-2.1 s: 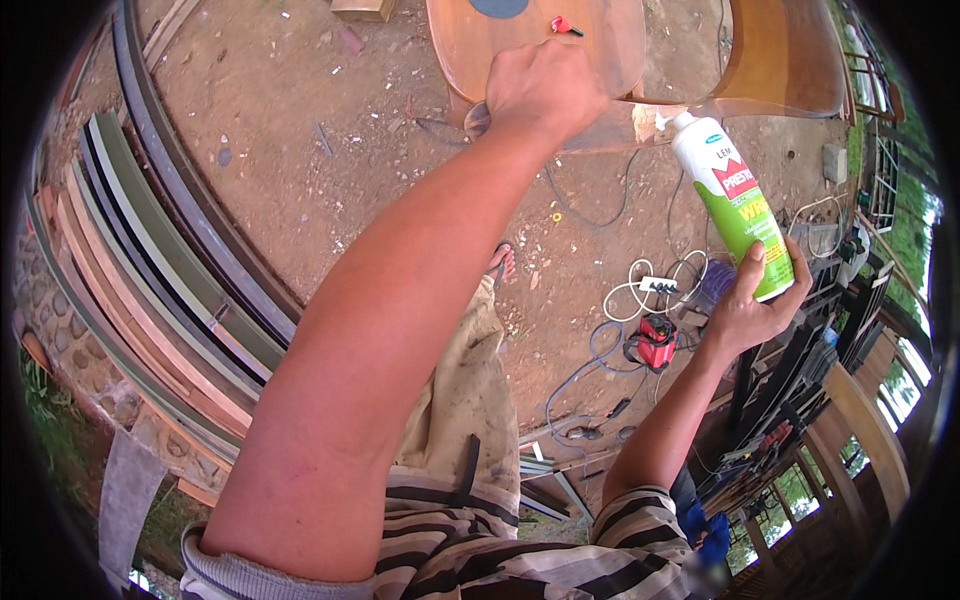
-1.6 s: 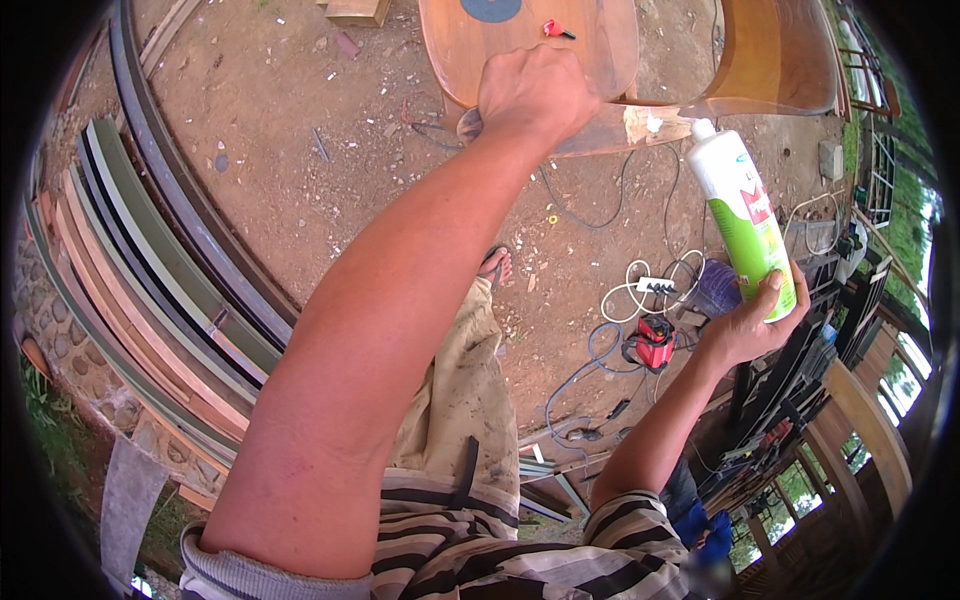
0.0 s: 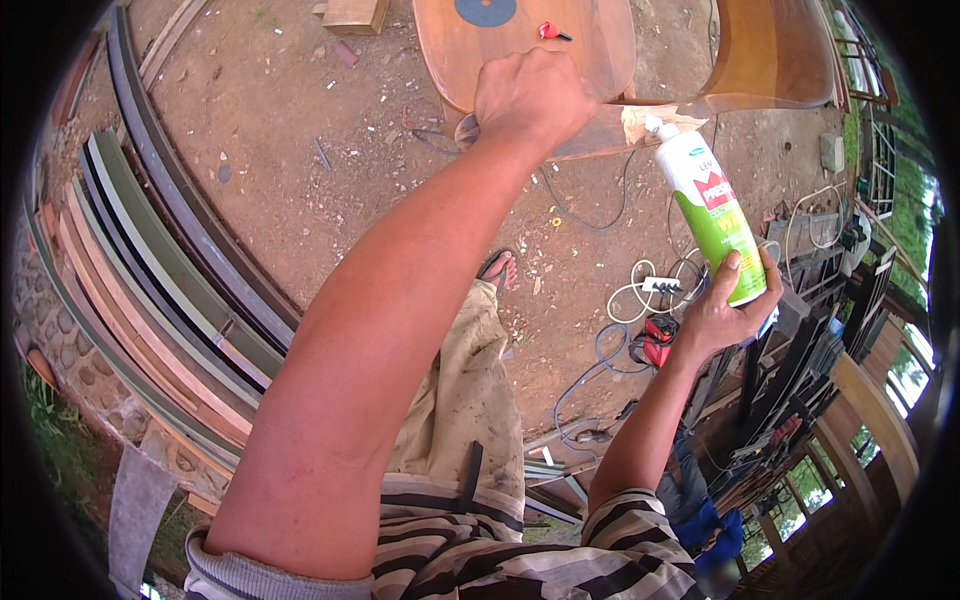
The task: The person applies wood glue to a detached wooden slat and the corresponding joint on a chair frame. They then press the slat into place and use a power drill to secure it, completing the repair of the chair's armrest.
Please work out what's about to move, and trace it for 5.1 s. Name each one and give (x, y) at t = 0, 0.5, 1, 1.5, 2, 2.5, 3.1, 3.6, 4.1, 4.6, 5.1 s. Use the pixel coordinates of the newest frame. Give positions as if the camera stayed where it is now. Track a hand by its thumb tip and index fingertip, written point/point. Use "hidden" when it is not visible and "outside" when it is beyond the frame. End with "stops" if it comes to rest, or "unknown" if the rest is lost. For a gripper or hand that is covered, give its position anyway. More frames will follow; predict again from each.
white and green glue bottle: (711, 214) (689, 206) (665, 227) (615, 268) (593, 265) (505, 11) (491, 59) (492, 55) (492, 45) (489, 42) (456, 49)
left hand: (575, 81)/(553, 87) (577, 80)/(551, 93) (568, 79)/(540, 86) (555, 85)/(552, 66) (625, 305)/(613, 218) (548, 41)/outside (534, 74)/(463, 27) (532, 75)/(460, 22) (537, 66)/(469, 18) (534, 63)/(468, 21) (508, 58)/(455, 37)
right hand: (737, 254)/(763, 255) (717, 261)/(698, 244) (655, 252)/(635, 231) (620, 262)/(588, 246) (593, 240)/(565, 227) (612, 175)/(645, 136) (638, 160)/(656, 133) (624, 158)/(663, 120) (618, 164)/(648, 125) (630, 165)/(640, 126) (622, 157)/(637, 121)

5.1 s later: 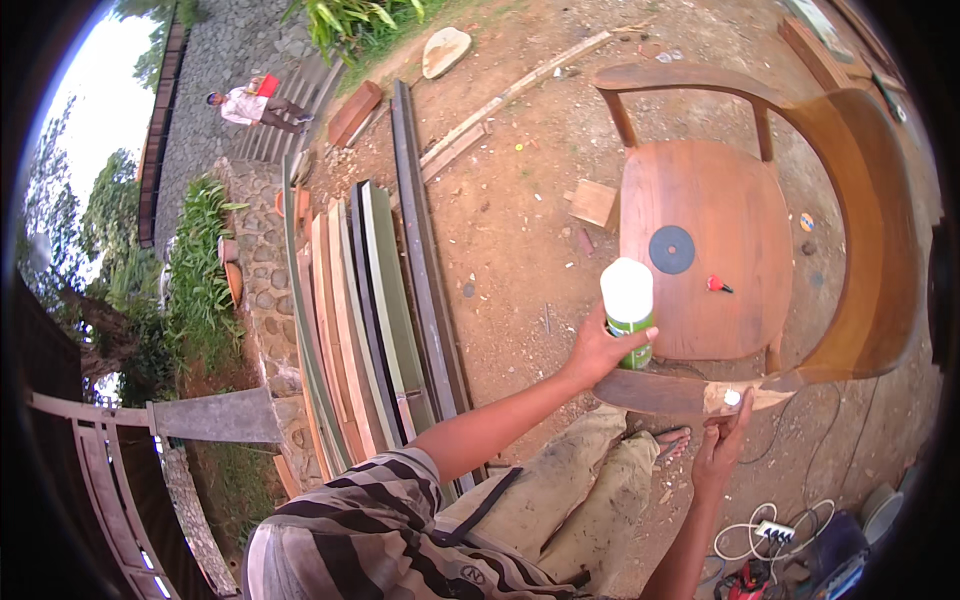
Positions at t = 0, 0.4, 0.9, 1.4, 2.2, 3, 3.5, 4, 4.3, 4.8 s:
white and green glue bottle: (629, 310) (650, 291) (651, 283) (666, 287) stops
left hand: (654, 329)/(634, 298) (673, 317)/(657, 288) (645, 313)/(632, 286) (629, 336)/(630, 333) (635, 342)/(638, 348) (634, 345)/(636, 348) (633, 345)/(635, 349) stops
right hand: (714, 419)/(751, 387) (710, 426)/(751, 397) (702, 426)/(747, 395) (690, 429)/(739, 396) (673, 427)/(723, 385) (680, 430)/(725, 387) (681, 433)/(722, 390) (701, 428)/(743, 388) (702, 430)/(745, 391) (681, 436)/(721, 393)

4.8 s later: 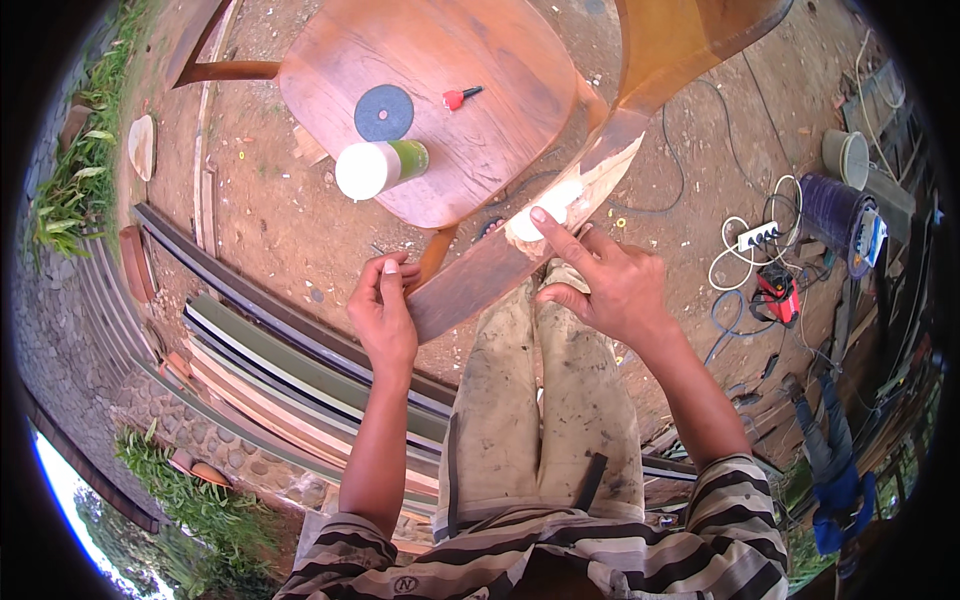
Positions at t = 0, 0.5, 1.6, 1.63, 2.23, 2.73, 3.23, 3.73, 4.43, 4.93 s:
right hand: (539, 297)/(536, 217) (581, 257)/(597, 172) (521, 316)/(515, 237) (523, 314)/(519, 236) (525, 321)/(525, 240) (537, 310)/(552, 228) (499, 312)/(503, 224) (534, 281)/(556, 194) (583, 247)/(614, 153) (577, 250)/(602, 158)

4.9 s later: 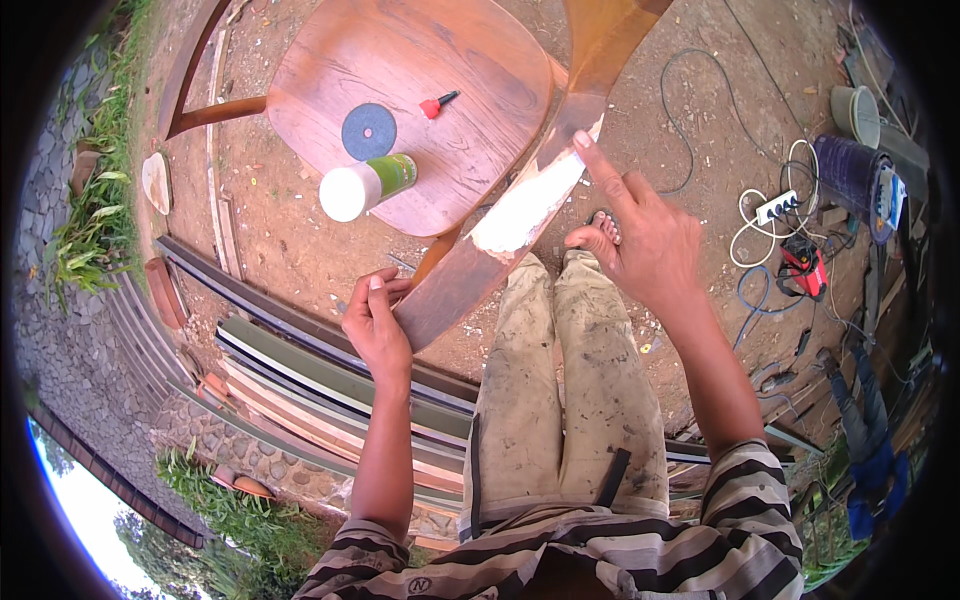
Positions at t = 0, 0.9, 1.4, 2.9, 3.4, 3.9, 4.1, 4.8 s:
right hand: (558, 247)/(573, 147) (523, 298)/(517, 205) (549, 251)/(557, 151) (502, 313)/(499, 218) (499, 316)/(496, 221) (557, 268)/(579, 175) (525, 327)/(527, 243) (502, 341)/(490, 265)

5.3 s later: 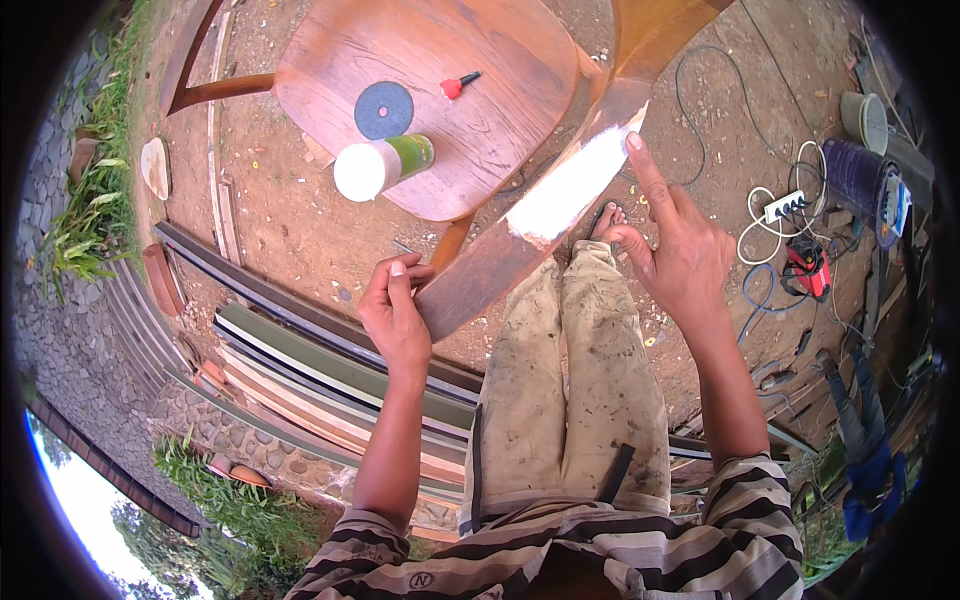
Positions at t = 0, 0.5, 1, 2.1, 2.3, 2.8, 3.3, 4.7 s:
right hand: (597, 239)/(621, 147) (571, 296)/(580, 210) (537, 334)/(533, 252) (521, 319)/(525, 232) (537, 283)/(562, 185) (546, 269)/(578, 167) (565, 240)/(583, 137) (592, 233)/(595, 136)

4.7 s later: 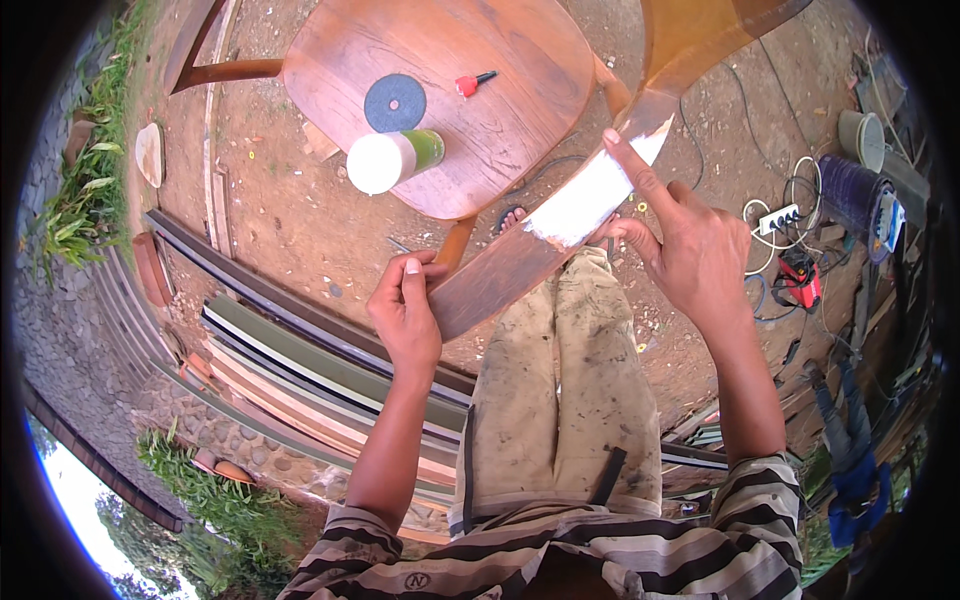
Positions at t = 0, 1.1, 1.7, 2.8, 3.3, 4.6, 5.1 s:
left hand: (410, 260)/(430, 256) (408, 259)/(429, 257) (401, 258)/(422, 257) (383, 261)/(405, 262) stops
right hand: (602, 236)/(610, 141) (609, 236)/(621, 141) (590, 287)/(595, 201) (610, 254)/(609, 160) (626, 219)/(628, 125) (596, 243)/(584, 144) (583, 283)/(563, 196)

